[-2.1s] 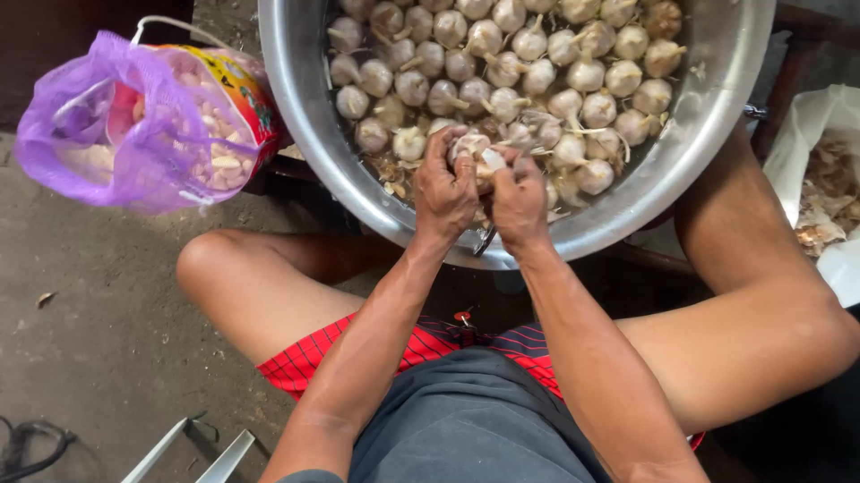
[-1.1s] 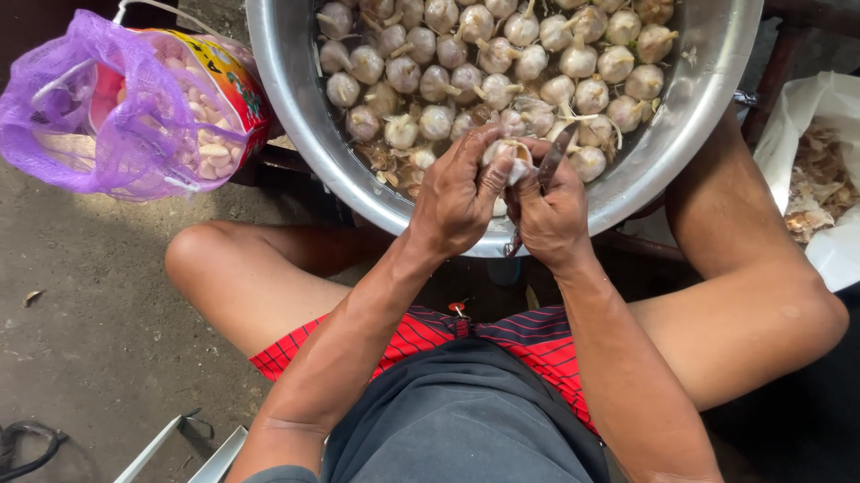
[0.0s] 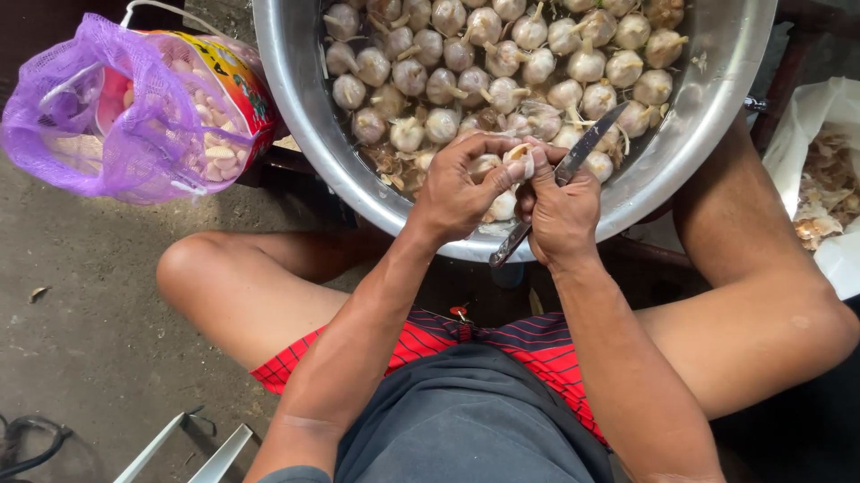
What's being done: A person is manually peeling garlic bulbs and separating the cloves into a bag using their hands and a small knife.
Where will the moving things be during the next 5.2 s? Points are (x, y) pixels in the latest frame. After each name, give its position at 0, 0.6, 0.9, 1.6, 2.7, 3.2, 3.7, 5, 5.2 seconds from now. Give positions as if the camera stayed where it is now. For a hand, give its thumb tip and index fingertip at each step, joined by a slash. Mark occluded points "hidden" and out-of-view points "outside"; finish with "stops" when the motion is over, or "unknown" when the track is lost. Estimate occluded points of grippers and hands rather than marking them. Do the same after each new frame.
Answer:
small metal knife: (559, 180) (529, 182) (510, 183) (509, 177) (543, 204) (561, 202) (569, 201) (587, 204) (584, 207)
split garlic bulb: (505, 165) (470, 164) (468, 165) (478, 184) (473, 193) (477, 199) (482, 202) (467, 189) (475, 201)
left hand: (522, 168)/(518, 144) (491, 172)/(482, 152) (480, 169)/(484, 150) (504, 183)/(508, 172) (497, 205)/(493, 181) (498, 209)/(496, 190) (515, 205)/(509, 194) (502, 166)/(510, 171) (518, 201)/(513, 195)
right hand: (533, 146)/(525, 143) (510, 177)/(504, 142) (501, 184)/(495, 135) (511, 185)/(512, 177) (551, 162)/(543, 188) (506, 193)/(520, 198) (530, 186)/(537, 195) (540, 199)/(551, 175) (538, 195)/(539, 186)

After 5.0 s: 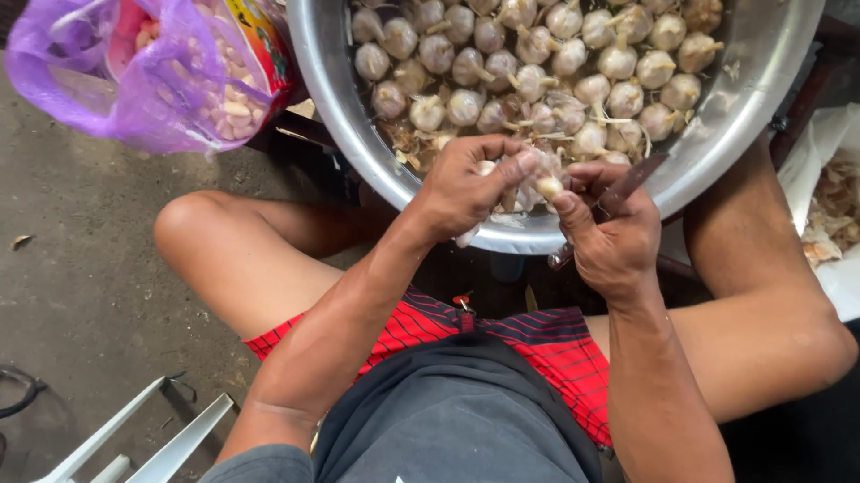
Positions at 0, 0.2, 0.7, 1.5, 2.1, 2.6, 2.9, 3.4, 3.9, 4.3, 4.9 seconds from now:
small metal knife: (611, 201) (609, 204) (621, 205) (623, 214) (618, 216) (620, 210) (617, 209) (629, 209) (605, 185) (594, 196) (582, 208)
split garlic bulb: (492, 174) (502, 187) (501, 182) (509, 186) (536, 213) (526, 181) (504, 170) (518, 186) (476, 161) (443, 213) (483, 166)
plump garlic clove: (548, 186) (549, 190) (567, 183) (582, 189) (582, 175) (578, 175) (569, 178) (581, 183) (538, 179) (126, 54) hidden
left hand: (531, 154)/(538, 160) (547, 190)/(541, 184) (549, 172)/(550, 177) (548, 187)/(555, 182) (571, 198)/(570, 193) (561, 174)/(560, 174) (557, 165)/(566, 136) (560, 185)/(568, 187) (487, 164)/(485, 148) (457, 167)/(451, 169) (508, 155)/(512, 146)
right hand: (564, 192)/(577, 169) (563, 188)/(564, 179) (586, 185)/(579, 176) (599, 188)/(591, 179) (588, 178)/(586, 173) (579, 187)/(585, 168) (572, 189)/(580, 164) (592, 186)/(594, 164) (551, 172)/(553, 156) (168, 28)/(191, 50) (533, 191)/(540, 179)

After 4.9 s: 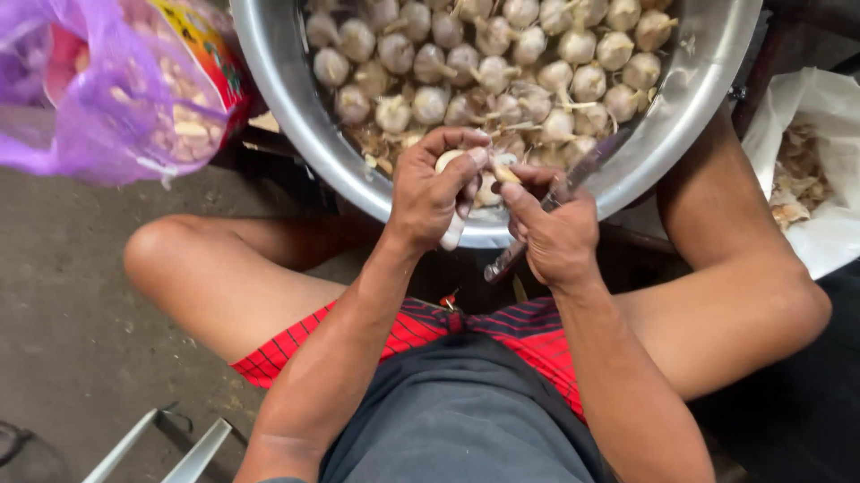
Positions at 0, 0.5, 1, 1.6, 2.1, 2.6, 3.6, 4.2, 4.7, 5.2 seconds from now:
small metal knife: (558, 199) (582, 200) (584, 207) (584, 209) (583, 213) (587, 212) (573, 212) (557, 197) (566, 201) (578, 209)
split garlic bulb: (454, 166) (498, 189) (500, 186) hidden hidden (485, 175) (457, 135) (457, 167) (476, 185) (490, 178)
slim garlic clove: (505, 174) (533, 185) (541, 182) (540, 192) (539, 191) hidden hidden (495, 166) (514, 177) (529, 179)
left hand: (478, 153)/(482, 143) (527, 189)/(541, 179) (532, 178)/(532, 178) (537, 155)/(524, 151) (535, 190)/(523, 198) (515, 160)/(511, 163) (473, 146)/(475, 142) (494, 179)/(494, 165) (507, 189)/(519, 167) (516, 170)/(522, 173)
right hand: (507, 186)/(513, 173) (536, 187)/(549, 185) (540, 187)/(547, 176) (540, 202)/(540, 179) (540, 201)/(543, 185) (543, 206)/(543, 177) (547, 189)/(541, 182) (522, 185)/(522, 168) (524, 180)/(527, 169) (531, 188)/(530, 174)

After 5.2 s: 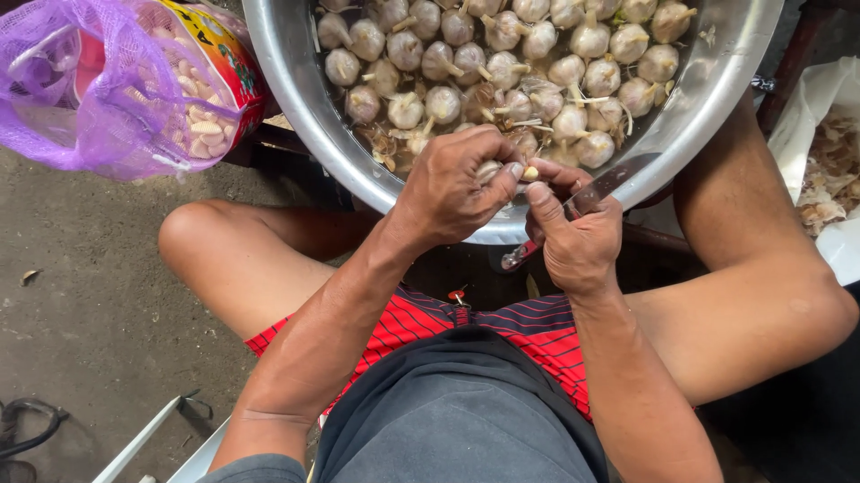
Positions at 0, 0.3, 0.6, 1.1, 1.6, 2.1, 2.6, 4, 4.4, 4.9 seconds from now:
small metal knife: (580, 204) (597, 193) (595, 195) (587, 200) (601, 199) (566, 204) (226, 38) (579, 180) (570, 190) (577, 209)
split garlic bulb: (488, 172) (485, 163) (485, 175) (487, 174) (428, 156) hidden hidden (436, 186) hidden hidden
slim garlic clove: (529, 173) (544, 174) (548, 167) (543, 174) (543, 178) (498, 177) (199, 106) hidden hidden hidden
partial garlic bulb: hidden hidden hidden hidden hidden hidden hidden (531, 152) (517, 170) (515, 173)
left hand: (514, 163)/(520, 167) (511, 157)/(515, 158) (534, 177)/(520, 152) (528, 169)/(525, 179) (464, 153)/(461, 147) (482, 176)/(485, 184) (432, 175)/(430, 197) (418, 102)/(446, 140) (470, 170)/(485, 150) (515, 192)/(517, 156)
right hand: (532, 183)/(532, 169) (551, 173)/(545, 166) (558, 170)/(552, 162) (555, 174)/(542, 156) (551, 185)/(555, 165) (500, 190)/(518, 175) (191, 110)/(203, 86) (539, 161)/(545, 158) (525, 177)/(531, 162) (528, 203)/(539, 148)

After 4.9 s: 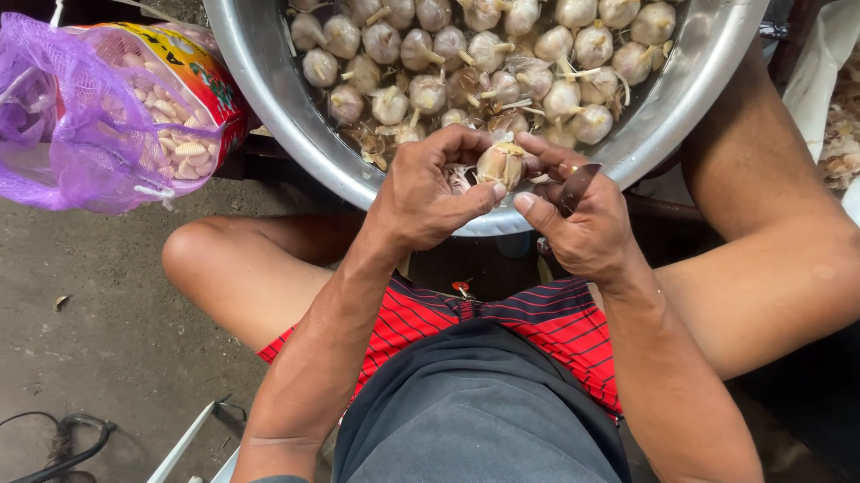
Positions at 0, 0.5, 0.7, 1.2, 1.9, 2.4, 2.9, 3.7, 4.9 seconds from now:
small metal knife: (570, 196) (574, 178) (564, 175) (548, 167) (570, 164) (577, 163) (565, 166) (576, 175) (546, 223)
partial garlic bulb: (500, 165) (512, 155) (512, 164) (516, 167) (508, 158) (531, 151) (518, 141) (527, 158) (525, 171)
left hand: (501, 186)/(499, 147) (504, 170)/(512, 129) (498, 181)/(514, 142) (519, 187)/(527, 148) (477, 157)/(519, 138) (399, 131)/(401, 92) (509, 155)/(507, 137) (519, 171)/(510, 154) (512, 167)/(510, 161)
right hand: (518, 195)/(524, 135) (520, 181)/(522, 129) (517, 179)/(519, 140) (534, 182)/(516, 148) (521, 162)/(517, 157) (525, 163)/(536, 147) (526, 145)/(522, 144) (525, 166)/(528, 154) (531, 197)/(518, 162)

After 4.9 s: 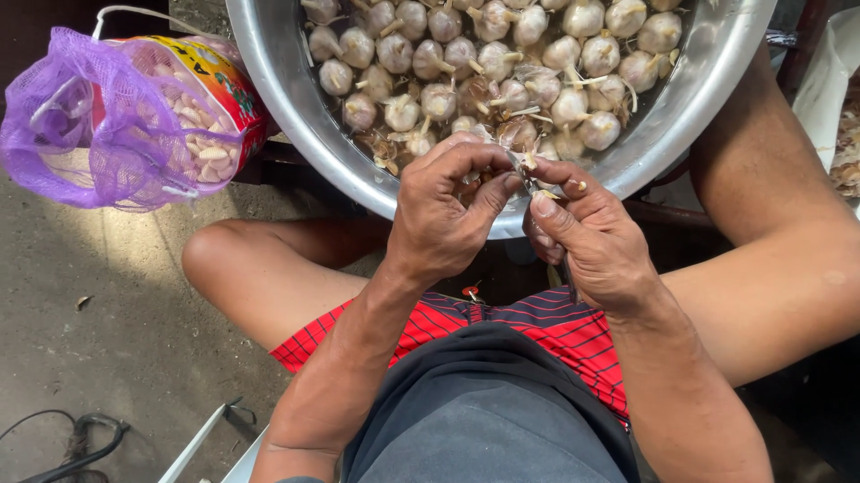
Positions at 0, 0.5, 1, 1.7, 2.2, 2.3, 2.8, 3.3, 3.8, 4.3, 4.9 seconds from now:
small metal knife: (551, 225) (553, 256) (563, 230) (611, 205) (604, 204) (604, 203) (589, 210) (591, 213) (596, 207) stops
partial garlic bulb: (529, 174) (542, 172) (523, 180) (548, 193) (535, 185) (539, 183) (550, 174) (538, 201) (540, 187) stops
left hand: (517, 169)/(515, 164) (538, 178)/(540, 184) (517, 187)/(512, 175) (520, 187)/(506, 194) (520, 176)/(512, 168) (509, 181)/(528, 169) (546, 181)/(520, 196) (539, 169)/(516, 167) (531, 202)/(524, 183) (508, 181)/(510, 189) (525, 197)/(518, 176)
right hand: (536, 200)/(523, 166) (547, 185)/(532, 181) (552, 179)/(526, 166) (543, 202)/(556, 182) (546, 196)/(558, 172) (549, 193)/(562, 171) (558, 188)/(578, 189) (548, 205)/(545, 187) (547, 194)/(548, 173) (546, 199)/(543, 170) (549, 198)/(549, 176)

